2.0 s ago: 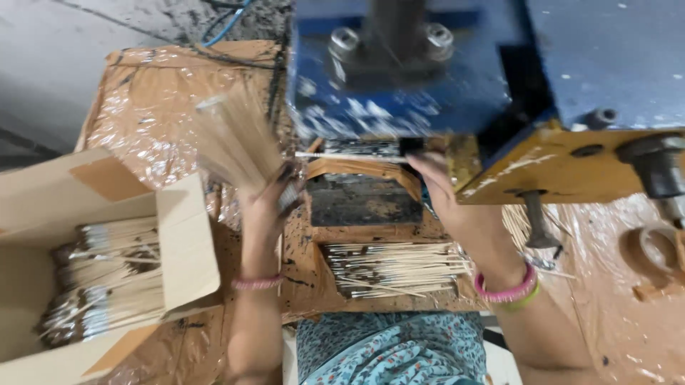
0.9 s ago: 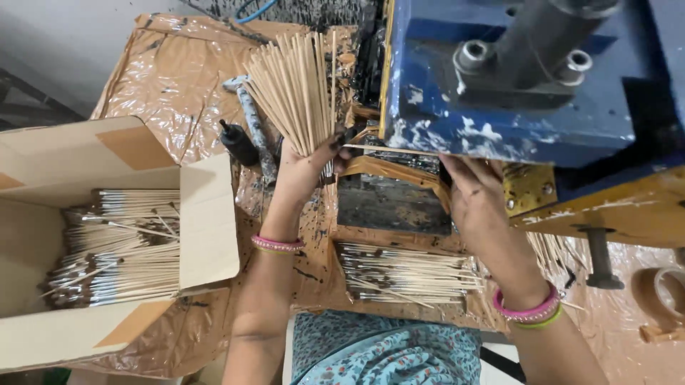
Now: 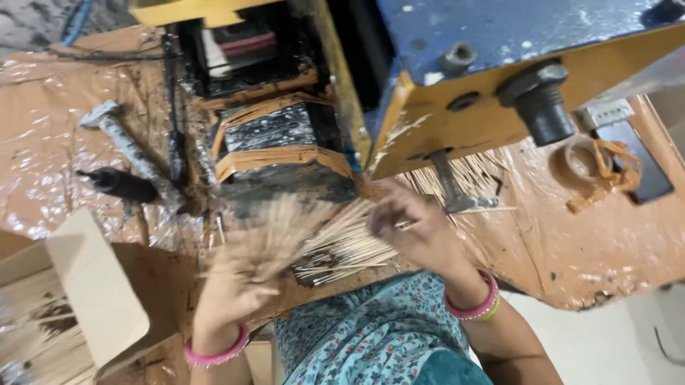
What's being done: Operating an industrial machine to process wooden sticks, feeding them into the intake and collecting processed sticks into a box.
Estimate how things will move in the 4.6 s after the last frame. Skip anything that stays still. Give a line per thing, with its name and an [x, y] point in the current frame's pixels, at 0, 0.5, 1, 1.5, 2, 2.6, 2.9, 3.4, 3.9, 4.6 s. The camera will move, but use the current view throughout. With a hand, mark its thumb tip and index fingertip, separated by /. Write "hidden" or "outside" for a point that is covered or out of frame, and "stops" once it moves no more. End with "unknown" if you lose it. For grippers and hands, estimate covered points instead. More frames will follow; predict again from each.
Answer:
bundle of wooden brush sticks: [273, 237] [128, 180] [155, 243] [127, 167] [163, 118] [142, 206] [206, 251] [126, 124] [160, 117] [285, 230]
wooden brush stick: hidden [267, 204] [314, 198] [271, 156] [285, 138] hidden hidden hidden hidden hidden
wooden brush stick: hidden hidden hidden hidden hidden hidden [306, 217] [260, 136] hidden hidden
left hand: [272, 274]/[266, 244] [204, 210]/[181, 180] [222, 241]/[212, 229] [201, 175]/[198, 163] [223, 147]/[222, 136] [205, 220]/[203, 207] [250, 267]/[247, 259] [199, 153]/[198, 142] [218, 149]/[216, 143] [276, 266]/[275, 241]
right hand: [390, 212]/[391, 190] [333, 198]/[323, 187] [374, 198]/[371, 183] [345, 147]/[323, 139] [358, 145]/[334, 126] [418, 172]/[414, 162] [409, 209]/[406, 191] [326, 136]/[306, 128] [339, 126]/[333, 117] [365, 210]/[358, 200]

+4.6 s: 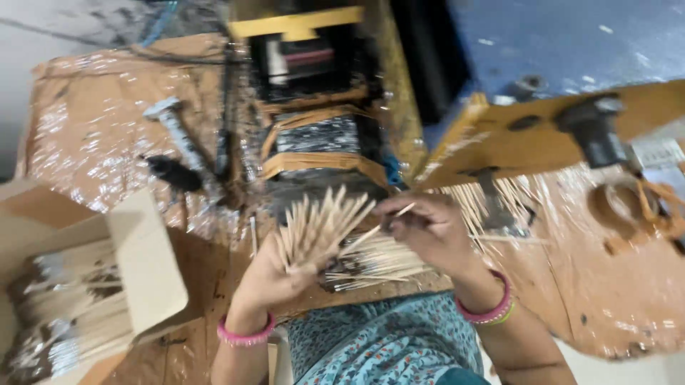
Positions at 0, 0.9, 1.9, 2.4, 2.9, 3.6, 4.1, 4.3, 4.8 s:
bundle of wooden brush sticks: [319, 230] [225, 121] [205, 103] [210, 119] [266, 216] [204, 108] [202, 167] [182, 212] [182, 139]
wooden brush stick: hidden hidden hidden hidden [336, 207] [315, 138] [369, 153] hidden hidden
left hand: [305, 264]/[308, 240] [271, 156]/[266, 146] [257, 139]/[259, 128] [259, 152]/[254, 135] [293, 248]/[298, 233] [257, 140]/[260, 127] [252, 187]/[243, 167] [250, 233]/[246, 219] [239, 180]/[232, 155]
right hand: [400, 223]/[395, 212] [401, 159]/[400, 145] [379, 154]/[357, 136] [382, 146]/[378, 134] [452, 215]/[468, 192] [388, 146]/[360, 130] [433, 167]/[427, 157] [496, 200]/[500, 191] [377, 180]/[359, 169]

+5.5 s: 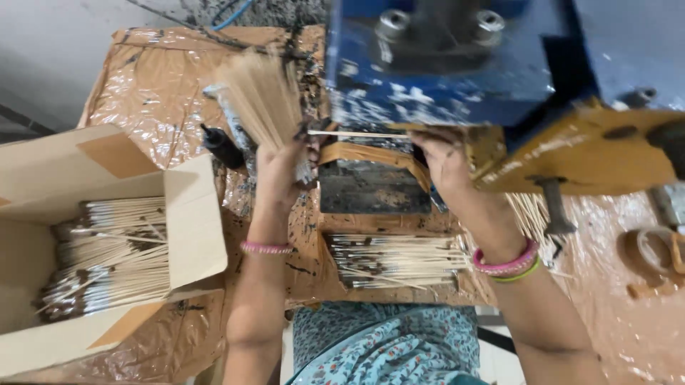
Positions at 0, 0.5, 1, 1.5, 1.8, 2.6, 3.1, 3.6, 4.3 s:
bundle of wooden brush sticks: [265, 105] [319, 211] [226, 77] [246, 77] [204, 161] [216, 90] [250, 77] [229, 213] [235, 63]
wooden brush stick: hidden hidden [339, 120] [353, 119] hidden hidden hidden hidden hidden
wooden brush stick: hidden hidden hidden hidden hidden [328, 125] [355, 117] hidden hidden
left hand: [301, 145]/[299, 126] [318, 244]/[321, 221] [279, 114]/[280, 104] [289, 121]/[291, 110] [259, 188]/[249, 172] [266, 121]/[265, 111] [296, 119]/[301, 113] [277, 227]/[280, 220] [285, 108]/[290, 96]
right hand: [428, 151]/[417, 143] [463, 217]/[462, 208] [407, 140]/[389, 123] [420, 140]/[414, 135] [513, 191]/[517, 184] [398, 140]/[374, 124] [423, 134]/[411, 123] [485, 222]/[505, 199] [413, 143]/[400, 131]

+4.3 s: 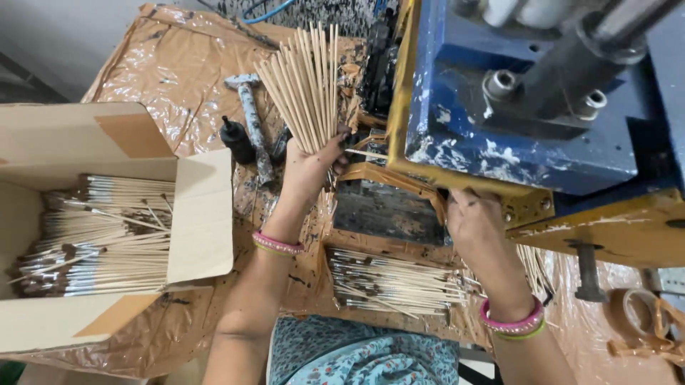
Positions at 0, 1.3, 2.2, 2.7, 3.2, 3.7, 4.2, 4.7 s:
bundle of wooden brush sticks: [305, 94] [303, 88] [223, 194] [296, 117] [306, 103] [251, 204] [275, 129] [307, 100]
wooden brush stick: hidden hidden hidden [392, 195] [359, 160] hidden hidden hidden
wooden brush stick: hidden hidden hidden hidden hidden hidden [379, 196] [356, 157]
left hand: [340, 141]/[346, 131] [336, 142]/[343, 135] [273, 225]/[275, 218] [328, 165]/[333, 163] [338, 150]/[344, 140] [294, 228]/[302, 229] [311, 177]/[315, 168] [339, 145]/[344, 138]
right hand: [453, 196]/[442, 182] [449, 192]/[430, 168] [534, 269]/[548, 250] [447, 221]/[441, 207] [448, 196]/[442, 193] [535, 264]/[542, 259] [440, 209]/[431, 198] [440, 196]/[437, 188]

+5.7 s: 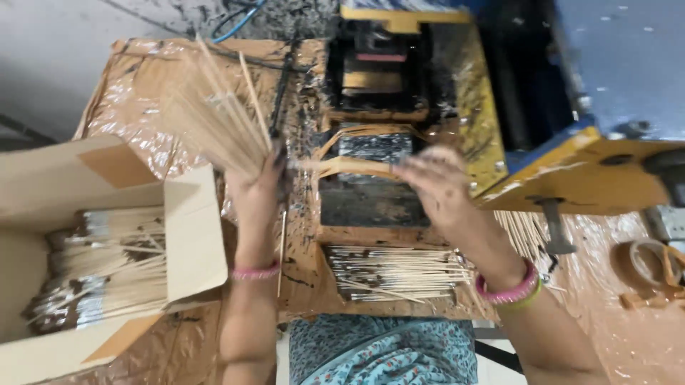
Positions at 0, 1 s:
bundle of wooden brush sticks: [219, 120] [224, 181]
left hand: [281, 151]/[283, 150] [280, 205]/[283, 199]
right hand: [408, 185]/[397, 172] [505, 217]/[507, 207]

